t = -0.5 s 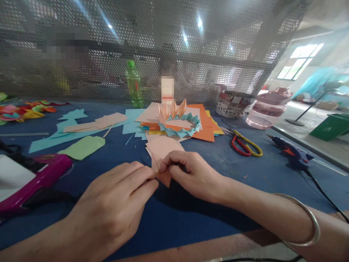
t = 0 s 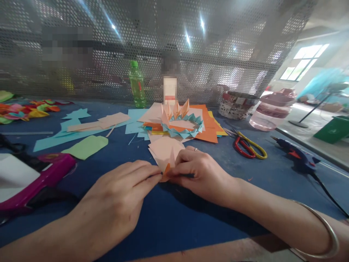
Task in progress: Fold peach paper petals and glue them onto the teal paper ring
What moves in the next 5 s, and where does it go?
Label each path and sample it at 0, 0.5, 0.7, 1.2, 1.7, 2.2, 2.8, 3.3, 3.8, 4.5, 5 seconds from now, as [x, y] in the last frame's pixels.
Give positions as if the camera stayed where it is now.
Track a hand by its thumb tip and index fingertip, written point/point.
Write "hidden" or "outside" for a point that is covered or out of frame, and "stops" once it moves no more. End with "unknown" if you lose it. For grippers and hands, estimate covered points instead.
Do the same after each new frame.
folded peach paper petal: [166, 173] [167, 178] [169, 177] [171, 177] [171, 176] [170, 176] [170, 175] [170, 175] [172, 172] [171, 175] [173, 174]
left hand: [144, 184]/[165, 181] [147, 186]/[171, 186] [148, 187]/[172, 187] [148, 188]/[174, 187] [147, 188]/[174, 186] [148, 185]/[174, 185] [147, 186]/[174, 184] [145, 184]/[173, 182] [148, 187]/[177, 186] [151, 188]/[176, 189] [146, 190]/[175, 191]
right hand: [170, 179]/[166, 179] [176, 176]/[173, 179] [177, 179]/[171, 184] [177, 181]/[172, 181] [177, 174]/[177, 177] [174, 177]/[174, 179] [178, 177]/[175, 179] [177, 177]/[177, 178] [176, 176]/[180, 172] [175, 174]/[180, 165] [178, 176]/[186, 162]

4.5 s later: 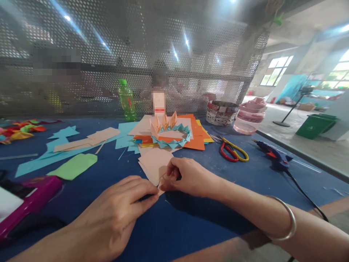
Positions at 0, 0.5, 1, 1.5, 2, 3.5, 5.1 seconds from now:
folded peach paper petal: [161, 187] [163, 186] [161, 180] [162, 172] [153, 158] [154, 162] [135, 156]
left hand: [140, 203]/[165, 200] [136, 204]/[164, 203] [155, 187]/[162, 176] [160, 185]/[165, 173] [152, 163]/[150, 176] [153, 167]/[148, 175] [139, 155]/[141, 160]
right hand: [165, 186]/[170, 176] [168, 187]/[176, 173] [169, 184]/[172, 173] [159, 174]/[160, 164] [159, 170]/[159, 175] [172, 155]/[169, 159] unknown

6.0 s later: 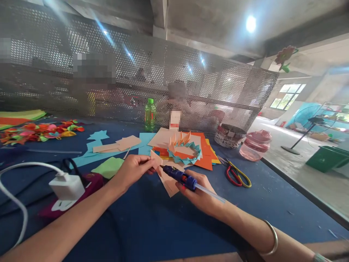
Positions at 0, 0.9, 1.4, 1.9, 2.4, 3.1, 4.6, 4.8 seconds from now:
dark blue hot glue gun: [181, 178] [180, 180] [179, 180] [179, 180] [180, 181] [180, 182] [269, 177] [270, 184]
left hand: [159, 161]/[160, 169] [161, 163]/[161, 171] [161, 162]/[161, 169] [160, 162]/[159, 170] [161, 163]/[160, 170] [158, 159]/[158, 166] [156, 158]/[157, 162] [158, 159]/[159, 165]
right hand: [178, 183]/[187, 188] [177, 187]/[186, 190] [177, 187]/[185, 191] [177, 187]/[186, 191] [177, 187]/[186, 192] [178, 189]/[186, 192] [267, 185]/[270, 181] [270, 190]/[271, 187]

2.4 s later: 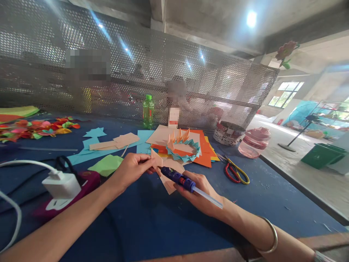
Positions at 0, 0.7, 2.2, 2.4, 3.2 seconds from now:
folded peach paper petal: [156, 160] [154, 157] [155, 156] [155, 158] [155, 153]
dark blue hot glue gun: [179, 178] [179, 179] [267, 174] [268, 181] [272, 186]
left hand: [160, 160]/[159, 168] [156, 156]/[156, 163] [154, 155]/[155, 160] [157, 157]/[158, 163] [157, 154]/[158, 159]
right hand: [176, 185]/[185, 189] [177, 186]/[185, 190] [265, 181]/[268, 178] [268, 187]/[269, 184] [180, 158]/[181, 156]

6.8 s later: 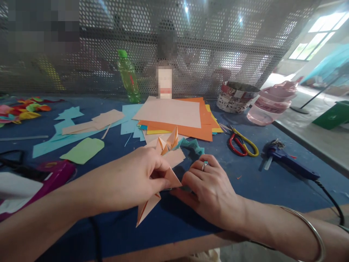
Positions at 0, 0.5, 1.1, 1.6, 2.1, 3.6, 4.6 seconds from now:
folded peach paper petal: [172, 179] [174, 179] [175, 179] [173, 170] [173, 174] [173, 176] [174, 177]
teal paper ring with peach petals: [177, 166] [178, 166] [175, 165] [174, 168] [174, 172] [170, 171] [170, 173]
right hand: [174, 186]/[190, 191] [173, 188]/[187, 188] [173, 185]/[178, 185] [173, 179]/[180, 179] [174, 181]/[179, 182] [169, 194]/[176, 180] [170, 186]/[179, 184]

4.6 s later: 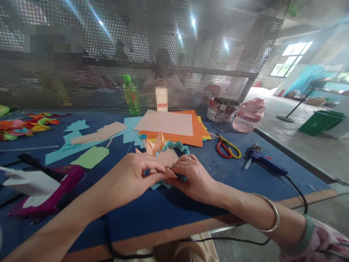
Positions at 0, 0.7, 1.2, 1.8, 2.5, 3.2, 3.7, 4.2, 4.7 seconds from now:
folded peach paper petal: [170, 174] [168, 176] [175, 161] [182, 117] hidden hidden hidden hidden hidden
teal paper ring with peach petals: [166, 162] [163, 163] [159, 157] [167, 116] [164, 124] [166, 122] stops
left hand: [168, 173]/[173, 176] [167, 172]/[169, 172] [129, 128]/[137, 129] [132, 131]/[140, 133] [147, 144]/[151, 150] [157, 151]/[160, 155] [159, 159]/[161, 160] [160, 161]/[158, 165] [159, 152]/[156, 158]
right hand: [167, 182]/[174, 181] [166, 192]/[171, 182] [169, 173]/[170, 172] [173, 130]/[177, 130] [172, 131]/[173, 121] [162, 153]/[161, 158] [155, 158]/[161, 151] [156, 161]/[161, 152] [160, 153]/[166, 146]

